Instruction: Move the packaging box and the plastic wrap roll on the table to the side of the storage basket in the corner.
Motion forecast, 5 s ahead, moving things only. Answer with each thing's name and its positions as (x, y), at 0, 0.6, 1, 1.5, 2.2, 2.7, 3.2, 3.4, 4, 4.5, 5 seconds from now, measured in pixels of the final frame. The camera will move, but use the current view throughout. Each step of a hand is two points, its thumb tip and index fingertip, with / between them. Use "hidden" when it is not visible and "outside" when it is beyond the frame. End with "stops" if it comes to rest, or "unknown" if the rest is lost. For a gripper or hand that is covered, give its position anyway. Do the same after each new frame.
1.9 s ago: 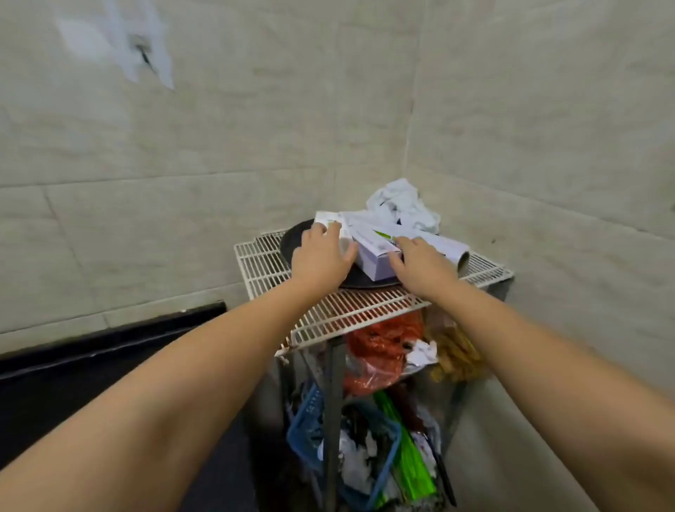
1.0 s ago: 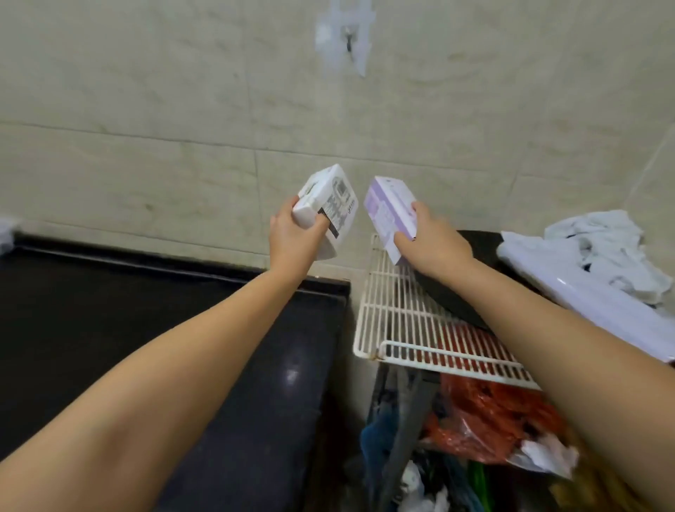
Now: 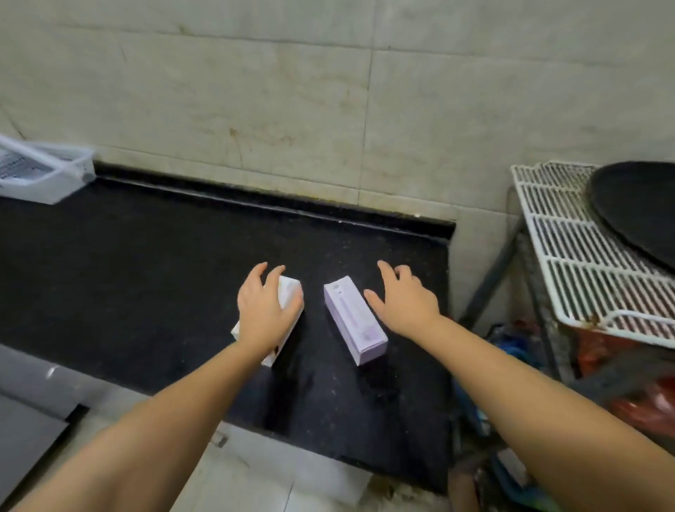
purple and white packaging box: (354, 320) (354, 320) (354, 320) (354, 320) (358, 323) (344, 311) (55, 377) outside outside outside outside
thick plastic wrap roll: hidden outside outside outside (447, 235) (415, 301) (216, 297) (98, 330) outside (32, 234) (62, 237)
printed paper wrapper: hidden outside outside outside (446, 231) (415, 297) (211, 295) (88, 329) outside (21, 228) (53, 229)
left hand: (297, 294)/(279, 269) outside outside outside (363, 297)/(331, 288) (351, 306)/(321, 289) (67, 371)/(10, 339) outside outside outside outside/(8, 217)
right hand: (367, 287)/(383, 258) outside outside outside (415, 225)/(439, 218) (391, 294)/(411, 284) (192, 298)/(218, 273) (86, 330)/(117, 296) outside/(21, 275) (28, 236)/(60, 227) (51, 237)/(81, 228)

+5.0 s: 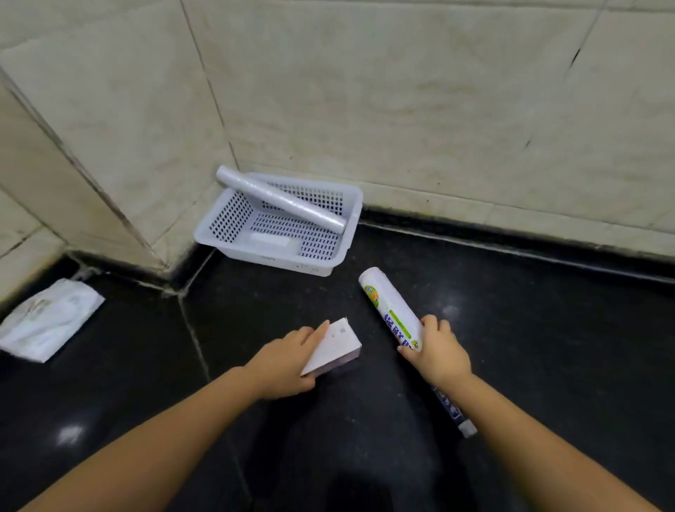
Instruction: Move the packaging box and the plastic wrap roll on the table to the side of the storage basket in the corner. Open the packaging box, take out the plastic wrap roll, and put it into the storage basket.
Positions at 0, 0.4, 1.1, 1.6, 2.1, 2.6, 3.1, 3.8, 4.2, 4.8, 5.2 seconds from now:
purple and white packaging box: (325, 352) (315, 345) (323, 308) (364, 279) (376, 285) (354, 258) (350, 264) (326, 298) (294, 358) stops
thick plastic wrap roll: (413, 346) (421, 346) (431, 352) stops
printed paper wrapper: (408, 338) (415, 340) (414, 359) stops
short plastic roll with blue stripe: hidden hidden hidden hidden (391, 278) (366, 256) (367, 262) (371, 280) (382, 280) (296, 259) (261, 215)
left hand: (317, 372)/(326, 314) (359, 345)/(346, 310) (375, 320)/(378, 280) (369, 303)/(368, 246) (381, 311)/(382, 256) (363, 285)/(356, 231) (357, 290)/(354, 240) (348, 316)/(334, 279) (340, 313)/(313, 271) (277, 245)/(280, 239) (253, 271)/(249, 244)
right hand: (398, 347)/(422, 325) (396, 344)/(426, 318) (373, 303)/(367, 278) (411, 273)/(413, 230) (396, 242)/(392, 241) (399, 278)/(379, 285) (366, 275)/(356, 232) (401, 263)/(414, 274) (414, 267)/(429, 288) (313, 253)/(321, 257) (275, 214)/(268, 204)

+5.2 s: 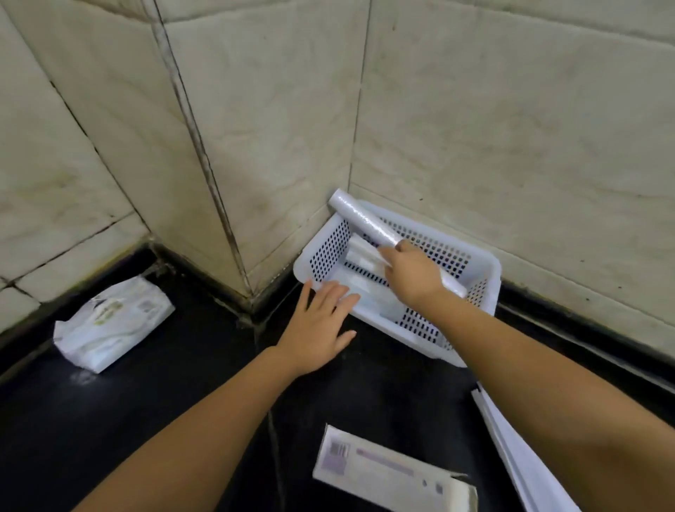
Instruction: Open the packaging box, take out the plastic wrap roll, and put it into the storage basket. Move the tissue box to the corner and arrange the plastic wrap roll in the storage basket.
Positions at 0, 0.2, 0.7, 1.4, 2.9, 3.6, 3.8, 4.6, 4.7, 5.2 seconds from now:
white tissue box: hidden hidden hidden hidden hidden outside outside outside outside (196, 390)
thick plastic wrap roll: (530, 459) (530, 459) (530, 459) (594, 433) (388, 268) stops
printed paper wrapper: (508, 454) (508, 454) (508, 454) outside outside stops
short plastic roll with blue stripe: (374, 262) (353, 283) (369, 291) stops
left hand: (352, 330)/(353, 294) (349, 332)/(351, 294) (442, 373)/(456, 352) outside/(508, 493) (614, 387)/(594, 356) outside outside outside outside/(387, 497) (93, 417)/(90, 384)
right hand: (392, 265)/(383, 249) (354, 303)/(356, 289) (535, 373)/(518, 376) (607, 445)/(623, 406) outside outside outside outside outside/(602, 462) (203, 369)/(243, 342)

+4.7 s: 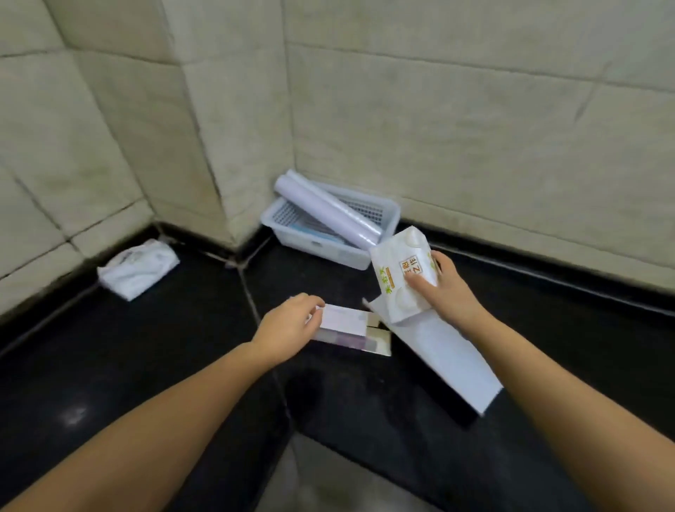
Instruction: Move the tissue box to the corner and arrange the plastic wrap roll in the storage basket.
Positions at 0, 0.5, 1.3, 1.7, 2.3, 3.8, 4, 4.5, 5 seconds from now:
white tissue box: (405, 273) (212, 287) (179, 300) (174, 302) (157, 251) stops
short plastic roll with blue stripe: (314, 234) (314, 234) (314, 234) (314, 234) (314, 234) (314, 227) (315, 228) (335, 228) (311, 197)
crumpled soft white tissue pack: (138, 268) (138, 268) (159, 266) (156, 277) (139, 230) stops
short white plastic roll: (311, 242) (311, 242) (311, 242) (311, 242) (311, 242) (311, 242) (313, 242) (319, 239) (325, 236)
left hand: (321, 309)/(324, 304) (139, 308)/(133, 294) (136, 289)/(130, 289) (137, 303)/(113, 287) (143, 255)/(121, 246) (295, 217)/(300, 226) (299, 208)/(303, 216) (313, 234)/(321, 235) (307, 241)/(315, 241)
right hand: (404, 273)/(421, 252) (210, 271)/(234, 264) (197, 292)/(196, 264) (192, 293)/(194, 264) (169, 237)/(170, 225) (324, 243)/(327, 236) (319, 224)/(326, 240) (339, 235)/(338, 233) (323, 213)/(317, 202)

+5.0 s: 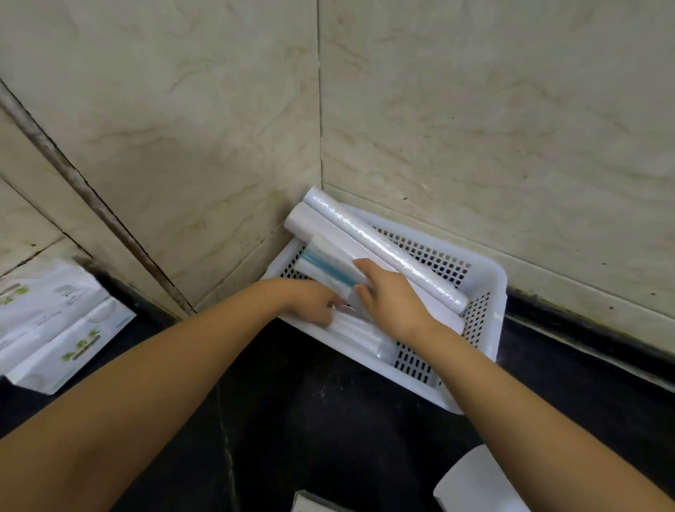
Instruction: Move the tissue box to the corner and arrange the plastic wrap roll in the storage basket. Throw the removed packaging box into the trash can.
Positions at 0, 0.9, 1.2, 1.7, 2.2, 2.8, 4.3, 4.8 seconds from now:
thick plastic wrap roll: (369, 267) (369, 267) (372, 258) (419, 196) (381, 242) (404, 269) hidden hidden
short plastic roll with blue stripe: (340, 272) (351, 317) (356, 321) (351, 322) (351, 322) (351, 322) hidden hidden
thin long plastic wrap roll: (386, 250) (386, 250) (386, 250) (386, 250) (370, 271) (383, 291) hidden hidden
short white plastic roll: (361, 333) (349, 331) (352, 333) (345, 336) (345, 336) (345, 336) hidden hidden
left hand: (328, 320)/(341, 313) (318, 311)/(342, 296) (319, 304)/(349, 291) (363, 248)/(397, 221) (340, 278)/(370, 254) (406, 384)/(436, 361) unknown
right hand: (360, 282)/(349, 258) (369, 293)/(364, 302) (382, 297)/(393, 266) (429, 236)/(439, 205) (399, 265)/(402, 238) (524, 374)/(508, 351) unknown

